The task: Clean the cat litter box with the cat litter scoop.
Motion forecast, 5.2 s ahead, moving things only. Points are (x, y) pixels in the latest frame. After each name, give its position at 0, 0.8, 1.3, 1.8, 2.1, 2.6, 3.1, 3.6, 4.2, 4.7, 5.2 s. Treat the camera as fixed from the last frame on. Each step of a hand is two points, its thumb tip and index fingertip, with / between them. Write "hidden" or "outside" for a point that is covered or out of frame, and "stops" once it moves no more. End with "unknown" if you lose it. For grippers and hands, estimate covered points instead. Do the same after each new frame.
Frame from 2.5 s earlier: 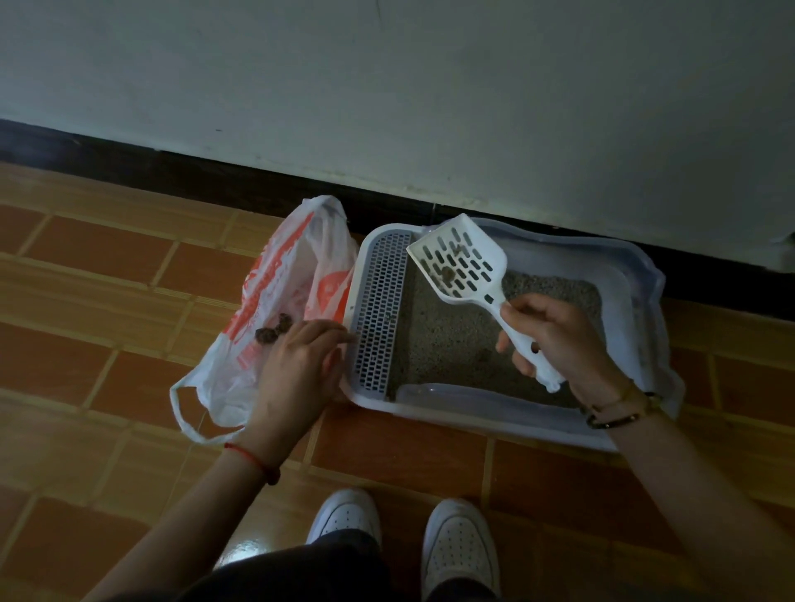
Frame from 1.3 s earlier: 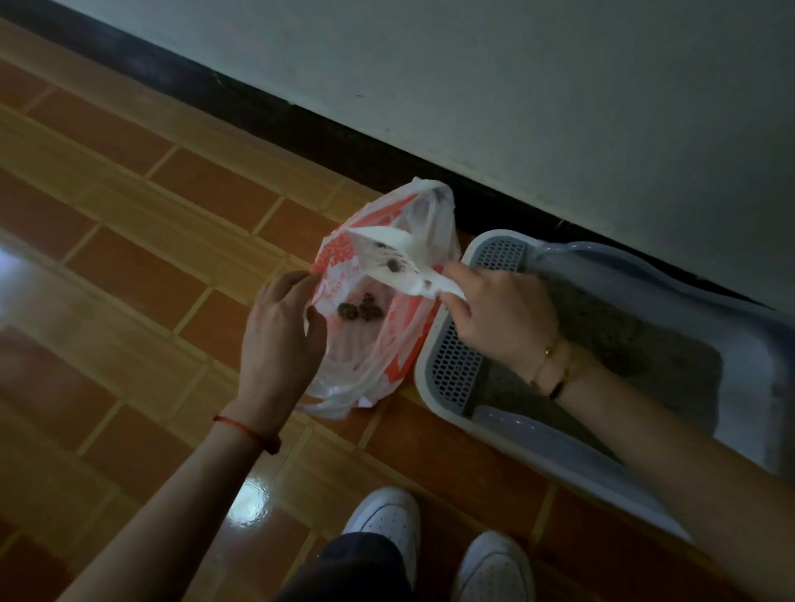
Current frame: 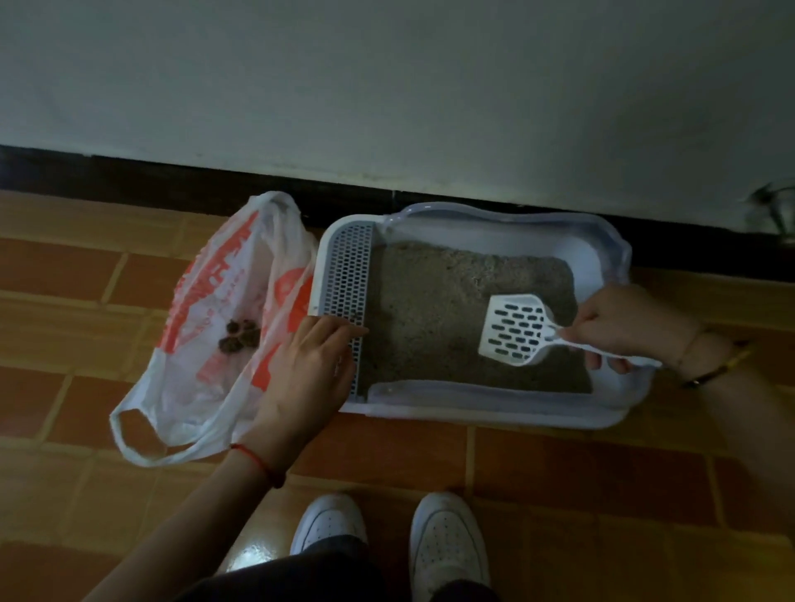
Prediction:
white slotted litter scoop: (542, 334) (490, 330) (488, 297) (481, 280) (452, 274) (325, 273) (241, 281) (307, 272) (466, 304) (542, 331) (512, 304)
left hand: (348, 352)/(360, 332) (345, 343)/(359, 329) (339, 352)/(354, 333) (338, 354)/(351, 339) (322, 349)/(336, 335) (199, 364)/(211, 345) (170, 382)/(176, 356) (194, 359)/(200, 336) (351, 362)/(357, 335) (348, 367)/(356, 336) (345, 367)/(357, 337)
right hand: (554, 330)/(577, 356) (509, 336)/(511, 356) (520, 315)/(510, 330) (511, 299)/(502, 315) (482, 293)/(473, 309) (358, 283)/(361, 299) (288, 304)/(289, 282) (336, 283)/(345, 301) (487, 316)/(489, 339) (552, 333)/(563, 364) (520, 306)/(520, 332)

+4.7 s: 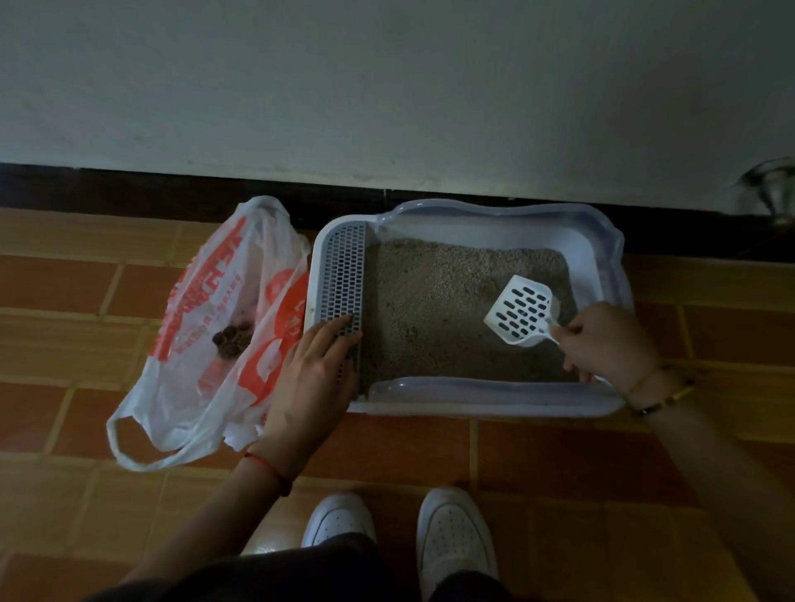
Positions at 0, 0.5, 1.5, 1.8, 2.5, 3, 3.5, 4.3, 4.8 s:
white slotted litter scoop: (538, 323) (508, 297) (483, 280) (480, 278) (328, 274) (251, 290) (238, 283) (457, 293) (492, 349)
left hand: (347, 367)/(354, 336) (344, 367)/(354, 337) (339, 366)/(356, 337) (339, 363)/(354, 333) (185, 356)/(191, 336) (165, 378)/(161, 353) (178, 370)/(170, 345) (320, 349)/(329, 326) (343, 346)/(356, 325)
right hand: (548, 324)/(560, 354) (516, 299)/(517, 325) (507, 295)/(500, 312) (506, 292)/(498, 312) (359, 281)/(361, 297) (275, 297)/(285, 283) (289, 302)/(293, 284) (479, 293)/(487, 315) (504, 344)/(526, 372)

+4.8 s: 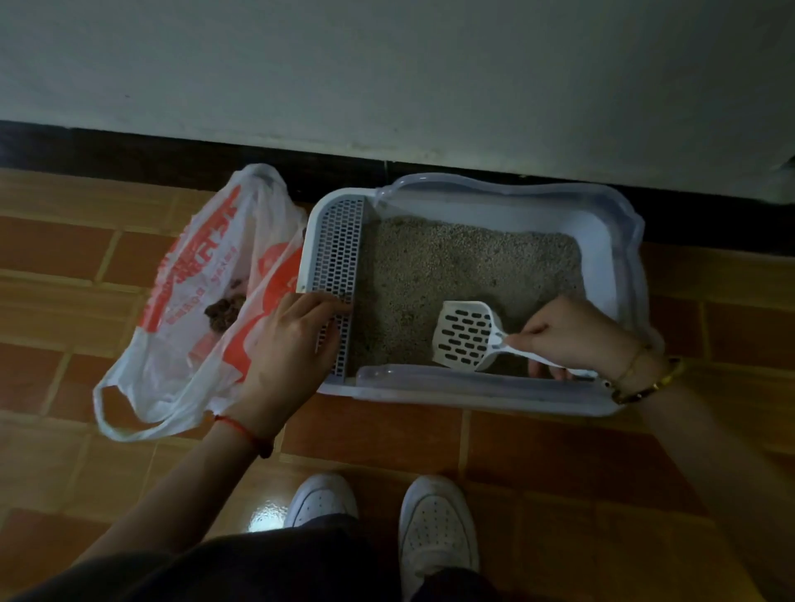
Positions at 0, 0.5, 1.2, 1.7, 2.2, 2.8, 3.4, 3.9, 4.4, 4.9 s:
white slotted litter scoop: (488, 339) (459, 335) (482, 274) (491, 270) (466, 258) (285, 249) (216, 279) (264, 249) (435, 244) (480, 297)
left hand: (331, 327)/(346, 306) (325, 333)/(341, 312) (317, 326)/(331, 303) (315, 325)/(329, 305) (289, 325)/(300, 305) (175, 355)/(188, 332) (173, 371)/(184, 349) (199, 350)/(212, 326) (299, 315)/(311, 295) (344, 322)/(360, 304)
right hand: (501, 334)/(522, 365) (472, 332)/(485, 355) (518, 289)/(504, 302) (528, 284)/(513, 296) (504, 271)/(489, 284) (323, 254)/(322, 263) (261, 286)/(263, 267) (302, 254)/(309, 264) (472, 261)/(461, 275) (508, 306)/(506, 325)

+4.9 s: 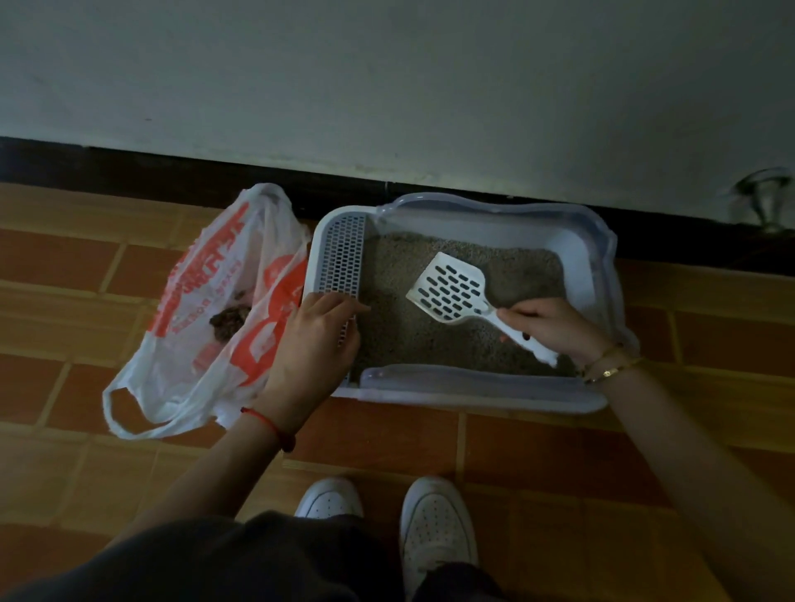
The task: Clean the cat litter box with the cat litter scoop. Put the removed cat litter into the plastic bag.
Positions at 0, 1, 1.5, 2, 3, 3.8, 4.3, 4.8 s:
white slotted litter scoop: (475, 304) (427, 327) stops
white plastic bag with red print: (226, 310) (226, 310) (226, 310) (214, 318) (196, 313) (166, 302) (137, 305) (43, 269)
left hand: (351, 326)/(365, 309) (251, 334)/(263, 314) (172, 394)/(187, 373) (159, 444)/(174, 389) (94, 331)/(96, 332) outside outside outside
right hand: (500, 312)/(498, 330) (332, 233)/(332, 237) (286, 230)/(291, 217) (274, 243)/(289, 204) (273, 265)/(275, 260) (246, 173)/(262, 194) (189, 119)/(204, 138) outside/(7, 60)

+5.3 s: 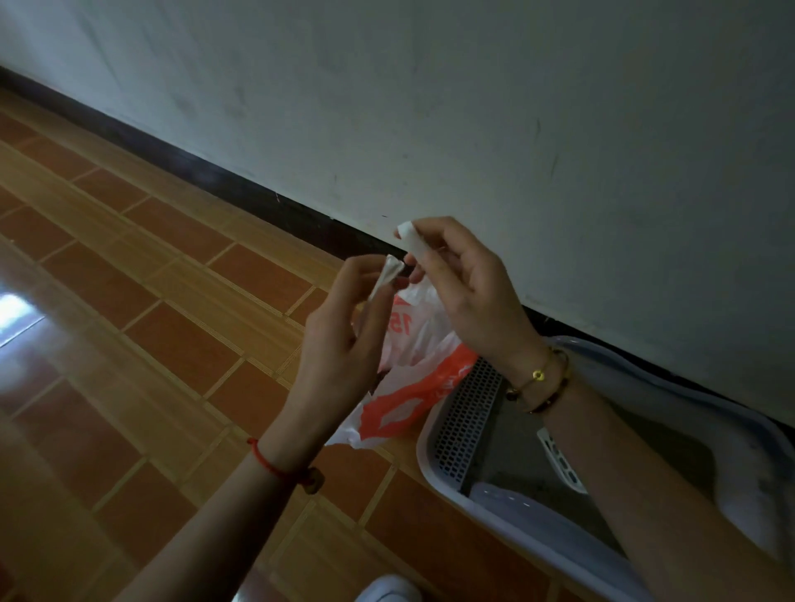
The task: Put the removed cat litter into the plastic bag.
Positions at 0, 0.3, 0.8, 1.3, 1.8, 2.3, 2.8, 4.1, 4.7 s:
white plastic bag with red print: (404, 360) (413, 384) (407, 404) (403, 408) (410, 403) (398, 397) (398, 368) (407, 363) (398, 203)
left hand: (387, 286)/(397, 265) (390, 296)/(409, 275) (398, 298)/(419, 303) (380, 297)/(402, 308) (403, 322)/(410, 304) (385, 295)/(412, 308) (313, 315)/(334, 317) (394, 289)/(393, 284) (402, 151)/(398, 175)
right hand: (417, 245)/(402, 236) (423, 272)/(405, 241) (401, 311)/(397, 297) (388, 311)/(391, 305) (419, 291)/(418, 278) (390, 297)/(399, 297) (467, 299)/(466, 322) (424, 297)/(424, 301) (402, 163)/(403, 174)

